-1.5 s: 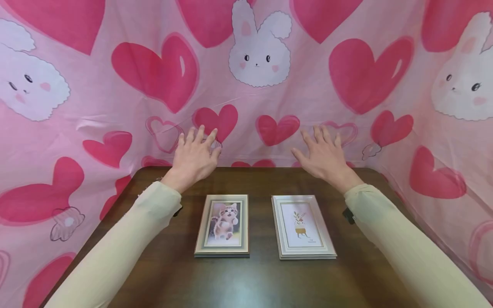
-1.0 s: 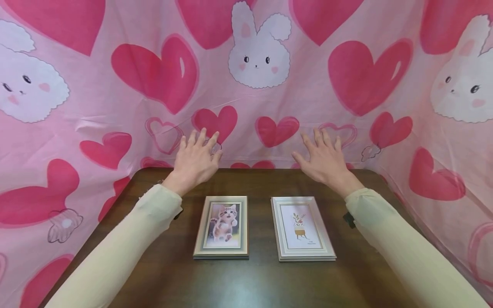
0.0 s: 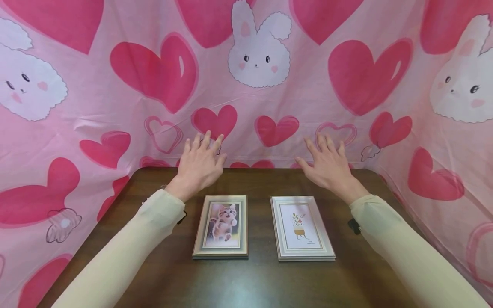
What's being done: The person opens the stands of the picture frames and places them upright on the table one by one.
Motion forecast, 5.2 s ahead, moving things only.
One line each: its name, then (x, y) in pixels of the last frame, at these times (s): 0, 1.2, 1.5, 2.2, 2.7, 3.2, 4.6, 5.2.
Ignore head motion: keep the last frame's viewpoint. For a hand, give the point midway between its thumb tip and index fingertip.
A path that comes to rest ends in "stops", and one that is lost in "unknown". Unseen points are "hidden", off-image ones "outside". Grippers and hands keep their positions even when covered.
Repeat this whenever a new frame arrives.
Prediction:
right hand: (302, 148) (304, 156) (305, 157) (307, 166) (308, 171) (312, 177) (317, 203) (320, 217)

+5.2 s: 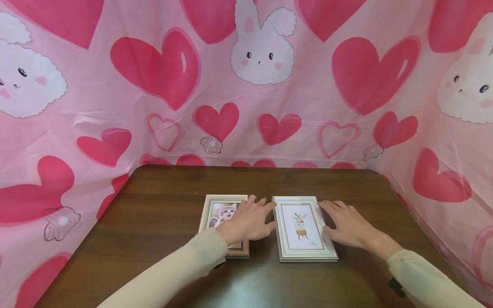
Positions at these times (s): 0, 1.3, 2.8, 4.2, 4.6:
left hand: (277, 215) (283, 229) stops
right hand: (322, 217) (321, 227) stops

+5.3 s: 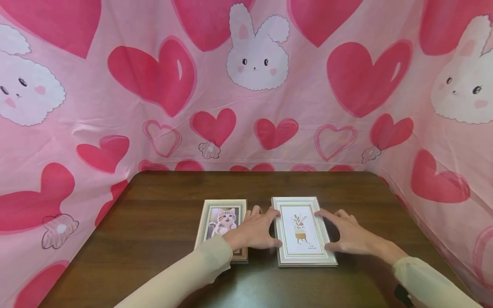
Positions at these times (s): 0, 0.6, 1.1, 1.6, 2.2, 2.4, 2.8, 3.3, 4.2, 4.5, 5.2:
right hand: (320, 232) (321, 232) (323, 232) (324, 232) (325, 234) (325, 234) (326, 235) (327, 236) (328, 237) (329, 238) (331, 240)

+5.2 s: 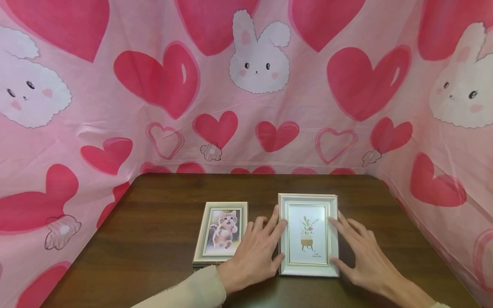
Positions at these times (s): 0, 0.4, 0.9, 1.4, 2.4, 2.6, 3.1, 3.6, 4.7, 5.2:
left hand: (287, 240) (287, 242) (287, 245) (285, 246) (283, 242) (283, 242) (283, 244) (284, 253) (286, 268) (288, 271)

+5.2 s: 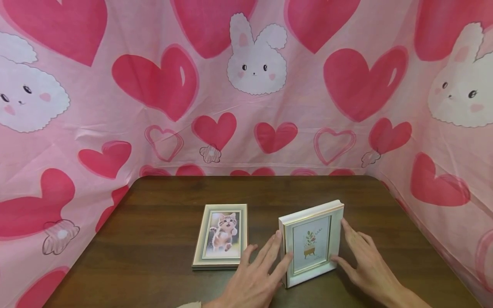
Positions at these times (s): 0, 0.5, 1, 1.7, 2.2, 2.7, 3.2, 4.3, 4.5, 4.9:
left hand: (287, 274) (294, 286) (295, 289) (290, 283) (289, 279) (279, 231) (307, 239) (308, 251) (308, 248) (307, 244)
right hand: (340, 243) (342, 240) (344, 236) stops

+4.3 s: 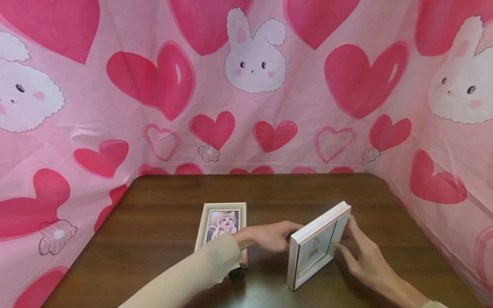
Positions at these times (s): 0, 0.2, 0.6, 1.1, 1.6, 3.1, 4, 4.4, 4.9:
white picture frame with plant print: (317, 246) (317, 245) (317, 245) (317, 244) (315, 243) (310, 236) stops
left hand: (308, 249) (308, 247) (307, 242) (308, 242) (304, 240) (297, 228) (291, 220) (269, 211) (274, 238)

